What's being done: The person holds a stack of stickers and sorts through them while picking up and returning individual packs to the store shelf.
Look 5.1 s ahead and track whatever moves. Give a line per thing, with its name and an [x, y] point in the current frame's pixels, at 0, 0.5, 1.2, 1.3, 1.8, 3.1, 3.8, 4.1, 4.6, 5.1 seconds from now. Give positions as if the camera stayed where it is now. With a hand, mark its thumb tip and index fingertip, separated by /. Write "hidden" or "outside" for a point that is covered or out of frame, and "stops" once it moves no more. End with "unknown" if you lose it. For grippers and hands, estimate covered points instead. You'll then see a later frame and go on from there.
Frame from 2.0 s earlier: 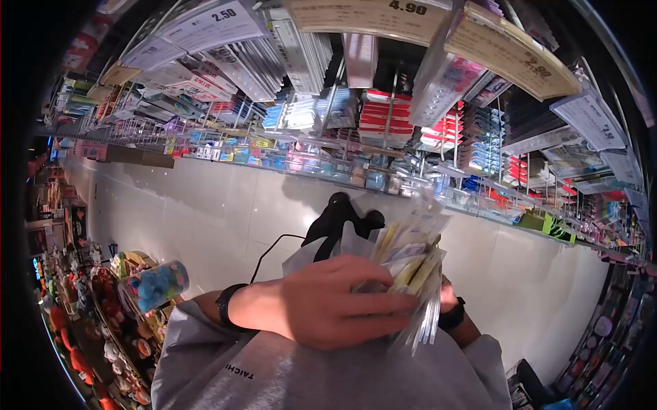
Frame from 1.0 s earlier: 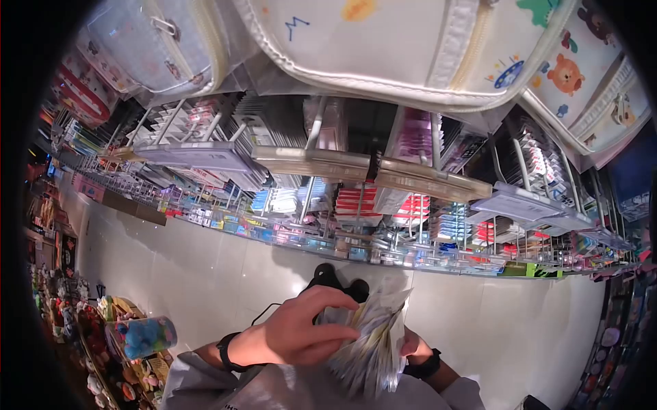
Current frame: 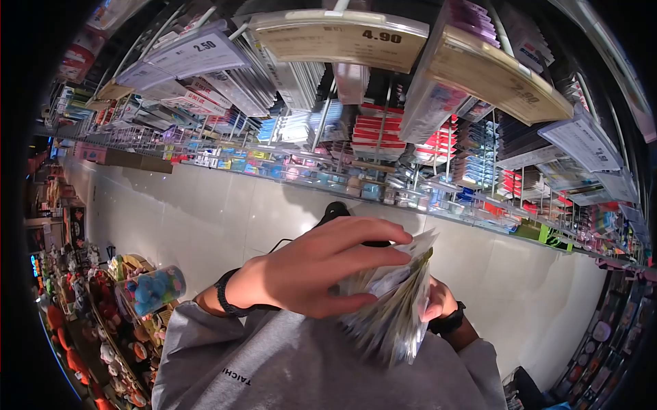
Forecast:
stack of sticker packs: [395, 302] [392, 299] [383, 278] [390, 270] [401, 258] [416, 247] [415, 250] [418, 245] [415, 238] [409, 243]
left hand: [368, 293]/[406, 258] [354, 278]/[379, 235] [355, 280]/[364, 231] [366, 291]/[377, 242] [375, 277]/[363, 267] [391, 263]/[398, 248] [393, 280]/[398, 237] [397, 272]/[403, 237] [389, 252]/[386, 239] [378, 247]/[376, 245]
right hand: [424, 321]/[389, 272] [422, 318]/[386, 270] [418, 290]/[376, 267] [422, 284]/[379, 263] [423, 275]/[398, 247] unknown

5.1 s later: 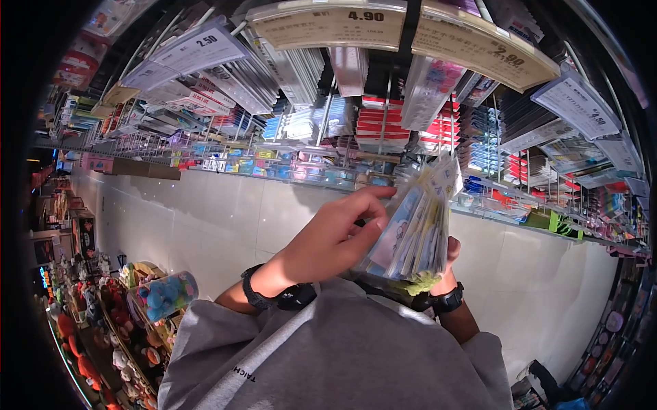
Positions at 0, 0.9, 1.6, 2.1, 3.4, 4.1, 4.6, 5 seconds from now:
stack of sticker packs: [416, 228] [408, 274] [411, 271] [417, 264] [413, 276] stops
left hand: [384, 231]/[382, 229] [332, 131]/[333, 115] [328, 137]/[333, 121] [328, 134]/[331, 124] [317, 172]/[320, 166] [335, 143]/[326, 140] [319, 151]/[316, 134] [319, 151]/[317, 136]
right hand: [455, 241]/[411, 212] [448, 282]/[414, 253] [448, 278]/[416, 251] [451, 271]/[420, 245] [439, 293]/[416, 267] [439, 296]/[417, 270] unknown

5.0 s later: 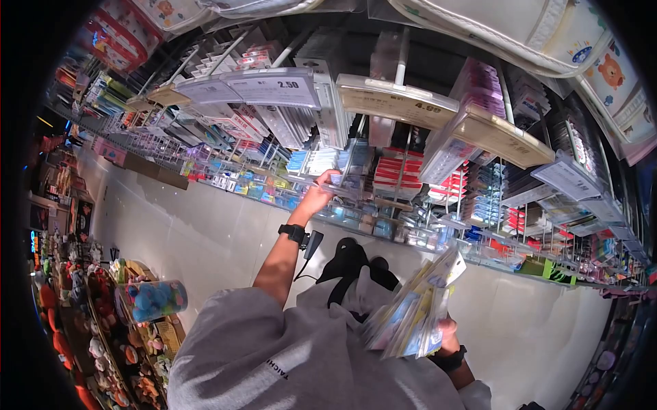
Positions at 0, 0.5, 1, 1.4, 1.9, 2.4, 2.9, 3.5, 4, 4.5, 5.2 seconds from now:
stack of sticker packs: [413, 312] [412, 311] [404, 311] [408, 314] [414, 309] [419, 303] [415, 300] [411, 299] [405, 308] [409, 309] [411, 307]
lavender cartoon sticker pack: [349, 187] [365, 269] [372, 296] hidden hidden hidden hidden hidden [367, 308] [373, 307] [378, 299]
blue and pink cartoon sticker pack: hidden hidden [376, 318] [374, 309] [380, 313] [380, 291] [368, 285] [365, 315] [332, 215] [342, 196] hidden
left hand: [337, 190]/[338, 176] [361, 269]/[363, 250] [363, 301]/[372, 284] [370, 302]/[366, 298] [376, 301]/[373, 294] [366, 280]/[369, 268] [364, 280]/[364, 269] [357, 303]/[352, 304] [327, 212]/[321, 217] [335, 187]/[336, 181] [347, 216]/[344, 213]

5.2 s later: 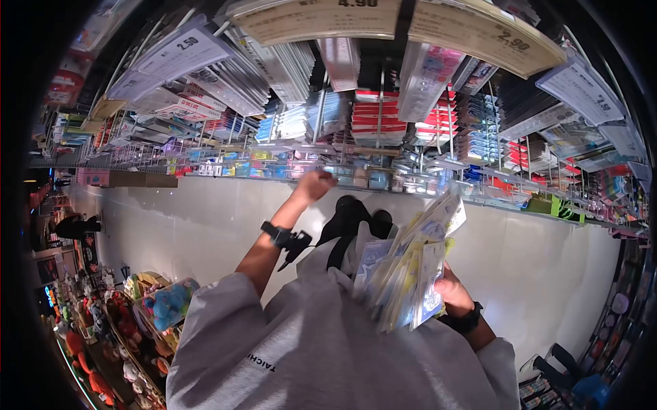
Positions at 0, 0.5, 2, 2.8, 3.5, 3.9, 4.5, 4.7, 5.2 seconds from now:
stack of sticker packs: [413, 266] [414, 263] [415, 259] [403, 264] [402, 266] stops
lavender cartoon sticker pack: [374, 262] hidden hidden [359, 250] [361, 254] [360, 254] [353, 256] [350, 258] [352, 262]
light blue sticker pack: hidden [395, 291] [390, 278] [277, 189] [318, 143] hidden hidden hidden hidden
left hand: [331, 174]/[327, 172] [386, 269]/[378, 263] [402, 245]/[406, 226] [268, 174]/[264, 155] [305, 145]/[303, 138] [321, 157]/[322, 152] [384, 225]/[397, 207] [412, 207]/[428, 179] [397, 220]/[400, 206]
right hand: [434, 287]/[412, 252] [430, 275]/[406, 242] [430, 269]/[400, 241] [425, 274]/[403, 252] [424, 274]/[408, 255] [426, 276]/[407, 253] [422, 285]/[401, 247] [415, 295]/[397, 246] [423, 294]/[399, 245]

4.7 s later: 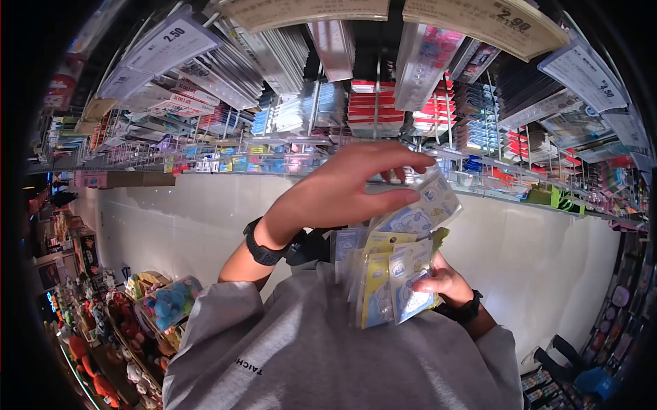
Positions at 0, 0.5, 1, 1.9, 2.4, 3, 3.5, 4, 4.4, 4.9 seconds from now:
stack of sticker packs: [398, 264] [401, 261] [399, 259] [399, 264] [400, 264] [404, 262] [407, 260] [412, 246] [419, 228] [415, 191]
lavender cartoon sticker pack: [348, 251] [351, 255] [350, 255] [349, 255] [358, 257] [354, 247] [361, 245] [364, 241] [386, 204] [385, 151]
left hand: [411, 197]/[427, 167] [396, 210]/[399, 196] [338, 215]/[332, 217] [401, 197]/[429, 173] [369, 218]/[385, 205] [344, 242]/[330, 243] [347, 237]/[336, 240] [363, 228]/[348, 231] [387, 199]/[386, 189] [392, 250]/[403, 217]
right hand: [416, 288]/[396, 238] [424, 288]/[399, 237] [421, 283]/[402, 233] [423, 290]/[395, 240] [432, 265]/[397, 238] unknown

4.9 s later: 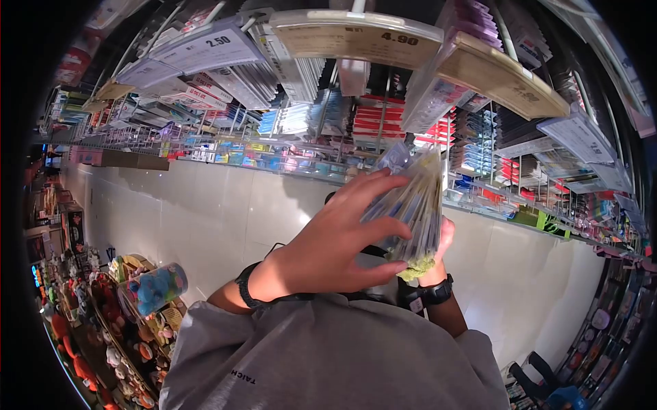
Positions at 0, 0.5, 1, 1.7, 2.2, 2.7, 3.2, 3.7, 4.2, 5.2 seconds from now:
stack of sticker packs: [413, 210] [360, 210] [348, 240] [382, 245] [394, 245] [387, 249] [370, 278] [376, 285] [367, 295] [358, 331]
lavender cartoon sticker pack: [388, 168] [350, 172] [335, 196] [361, 191] [380, 194] [366, 210] hidden hidden hidden [331, 282]
left hand: [391, 261]/[404, 234] [333, 268]/[336, 246] [320, 313]/[328, 304] [347, 291]/[349, 284] [354, 301]/[357, 293] [348, 315]/[363, 296] [347, 326]/[360, 296] [348, 330]/[363, 302] [333, 333]/[354, 305] [326, 337]/[331, 330]
right hand: [446, 216]/[410, 195] [410, 225]/[380, 204] [393, 259]/[364, 232] [419, 263]/[388, 222] [420, 267]/[393, 232] [409, 281]/[383, 245] unknown

